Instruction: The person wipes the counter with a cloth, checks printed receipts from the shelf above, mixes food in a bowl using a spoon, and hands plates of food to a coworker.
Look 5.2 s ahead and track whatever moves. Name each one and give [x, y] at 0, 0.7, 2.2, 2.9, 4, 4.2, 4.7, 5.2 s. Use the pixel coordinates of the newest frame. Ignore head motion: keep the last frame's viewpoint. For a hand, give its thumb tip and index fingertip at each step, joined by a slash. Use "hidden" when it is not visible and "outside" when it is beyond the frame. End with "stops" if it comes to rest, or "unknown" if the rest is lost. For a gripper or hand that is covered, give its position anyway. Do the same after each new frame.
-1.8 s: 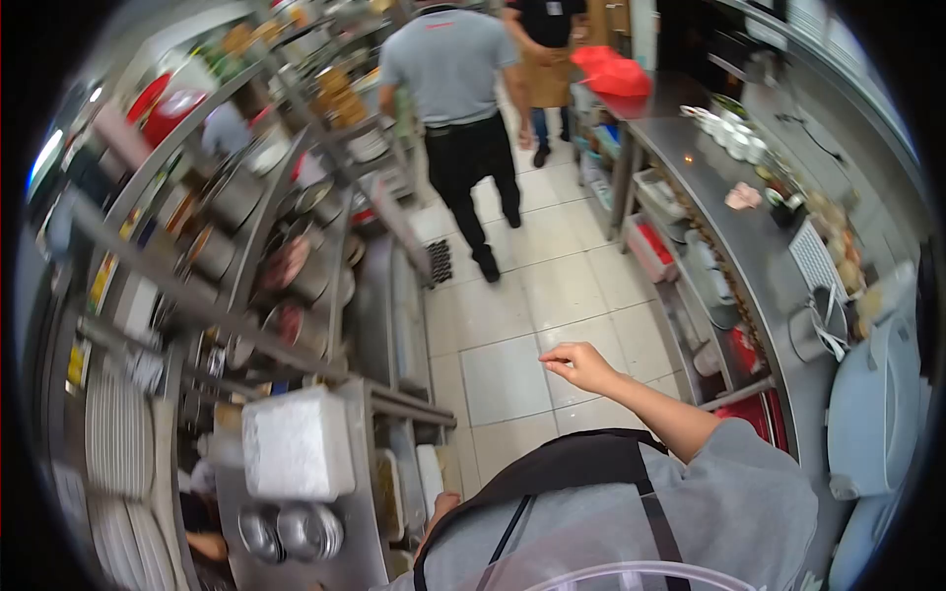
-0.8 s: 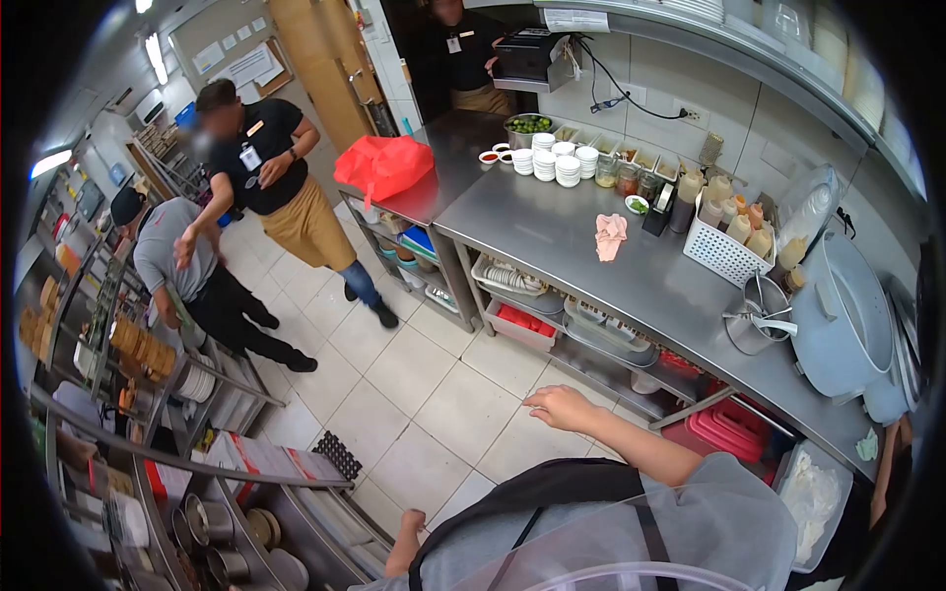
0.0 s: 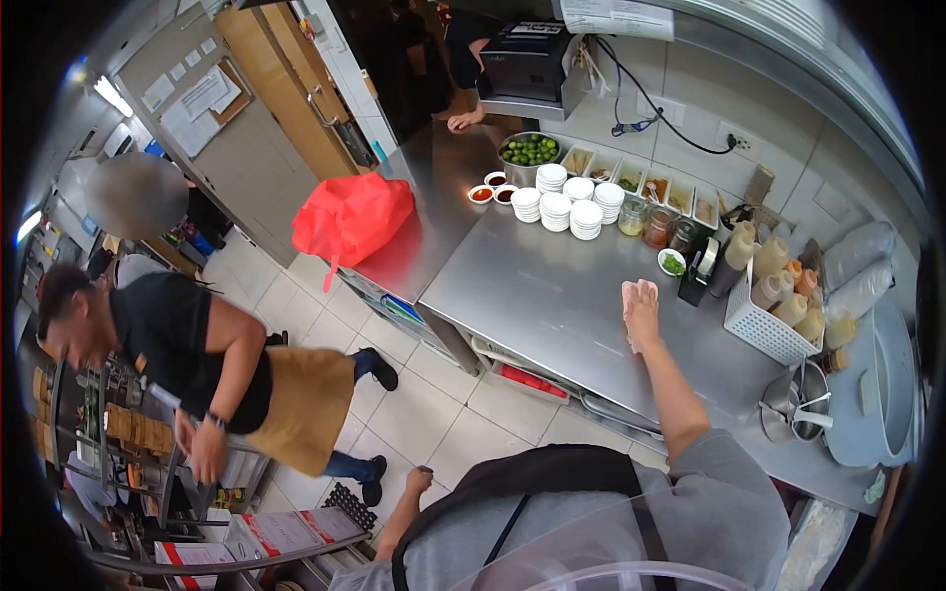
pink cleaning cloth: [637, 297] [462, 224] [616, 274] [739, 411] [777, 273] [774, 270] [740, 237] [741, 240]
left hand: [433, 475]/[435, 474] [398, 368]/[402, 369] [424, 357]/[425, 358] [439, 349]/[440, 351] [430, 364]/[429, 364] stops
right hand: [627, 301]/[633, 284] [468, 236]/[457, 227] [608, 280]/[611, 271] [726, 418]/[737, 405] [772, 275]/[777, 276] [773, 272]/[778, 271] [744, 228]/[750, 228] [749, 228]/[756, 228]

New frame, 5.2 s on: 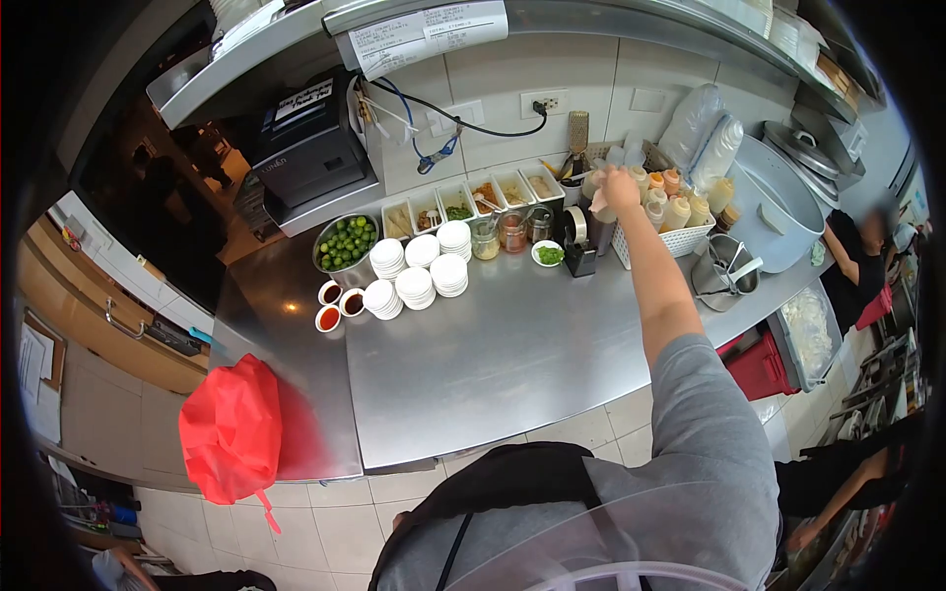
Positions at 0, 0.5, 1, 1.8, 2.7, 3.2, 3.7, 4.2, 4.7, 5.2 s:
pink cleaning cloth: [602, 192] [626, 164] [676, 164] [714, 179] [585, 265] [486, 331] [671, 344] [633, 325] stops
white square plate of fried dumplings: hidden hidden hidden [366, 438] [366, 438] [362, 428] [477, 360] [554, 327] [568, 322] [533, 339]
right hand: [605, 178]/[610, 173] [631, 164]/[633, 159] [678, 165]/[679, 159] [718, 180]/[722, 178] [602, 257]/[597, 247] [500, 346]/[489, 332] [666, 347]/[673, 337] [689, 276]/[699, 259] [737, 299]/[737, 285] [693, 270]/[697, 252]

